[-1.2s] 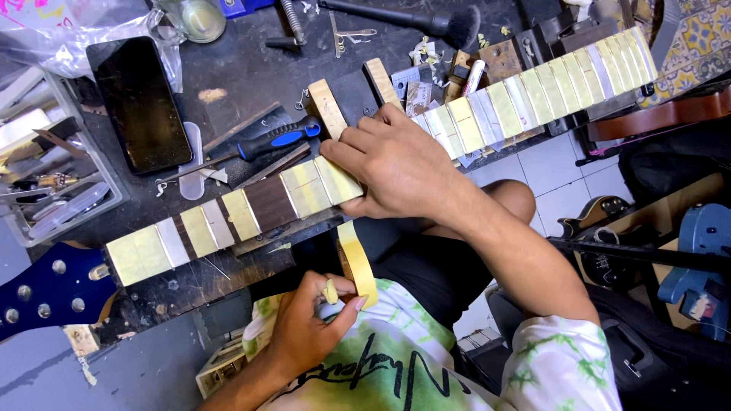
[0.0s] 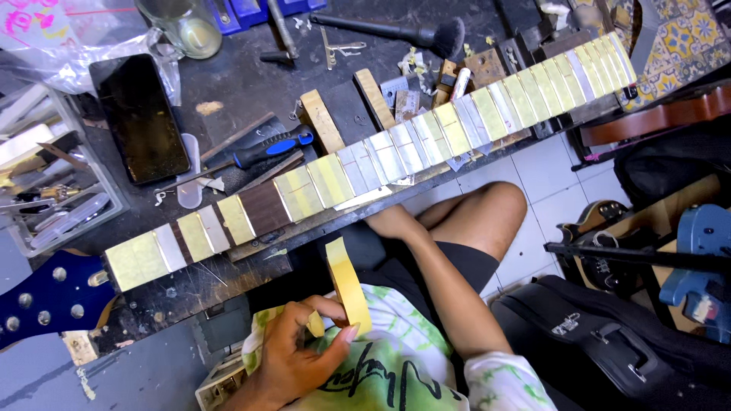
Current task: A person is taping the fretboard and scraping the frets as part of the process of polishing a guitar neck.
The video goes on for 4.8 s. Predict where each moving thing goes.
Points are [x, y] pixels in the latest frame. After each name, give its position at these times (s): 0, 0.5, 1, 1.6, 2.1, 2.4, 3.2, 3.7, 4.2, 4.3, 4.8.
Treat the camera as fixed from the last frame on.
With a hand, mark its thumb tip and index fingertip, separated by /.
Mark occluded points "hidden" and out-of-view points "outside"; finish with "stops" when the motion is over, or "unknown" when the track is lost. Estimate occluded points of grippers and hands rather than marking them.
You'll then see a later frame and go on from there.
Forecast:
roll of yellow masking tape: [347, 292] [337, 291] [336, 272] [317, 298] [299, 310] [310, 295] [299, 293] stops
left hand: [351, 327]/[329, 319] [340, 329]/[310, 321] [341, 305]/[309, 301] [294, 287]/[252, 247] [286, 278]/[275, 239] [263, 177]/[238, 155] [268, 167]/[235, 146] stops
right hand: [355, 216]/[348, 207] [348, 220]/[339, 208] [374, 299]/[355, 274] [353, 315]/[337, 312] [337, 337]/[323, 328] [319, 324]/[311, 308] [311, 326]/[299, 311] [312, 328]/[300, 313] [314, 326]/[299, 316] [315, 326]/[301, 314] [318, 324]/[305, 313]

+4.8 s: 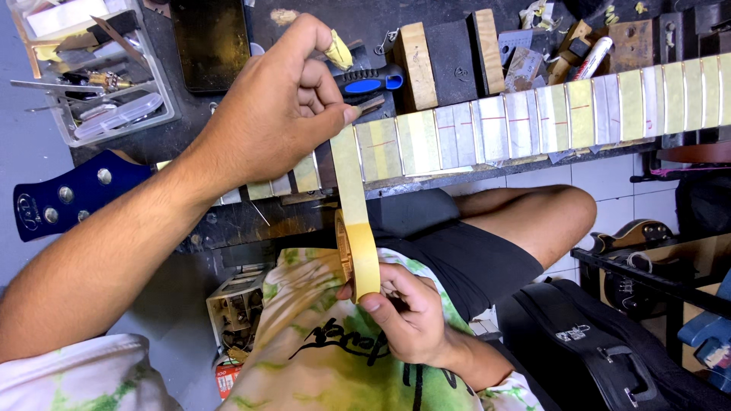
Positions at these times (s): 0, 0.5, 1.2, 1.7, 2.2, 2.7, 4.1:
roll of yellow masking tape: [361, 260] [360, 258] [359, 243] [359, 243] [362, 240] [365, 251] [361, 273]
thin metal blade: [443, 171] [443, 171] [443, 171] [429, 210] [422, 193] [414, 178] [423, 174]
left hand: [356, 109]/[326, 73] [357, 110]/[325, 70] [371, 165]/[358, 99] [339, 263]/[311, 257] [370, 276]/[343, 261] [376, 287]/[347, 271] [367, 331]/[339, 278]
right hand: [369, 298]/[352, 280] [366, 293]/[353, 276] [455, 201]/[450, 183] [458, 197]/[451, 200] [358, 208]/[350, 211] [439, 183]/[431, 176] [373, 294]/[370, 288]

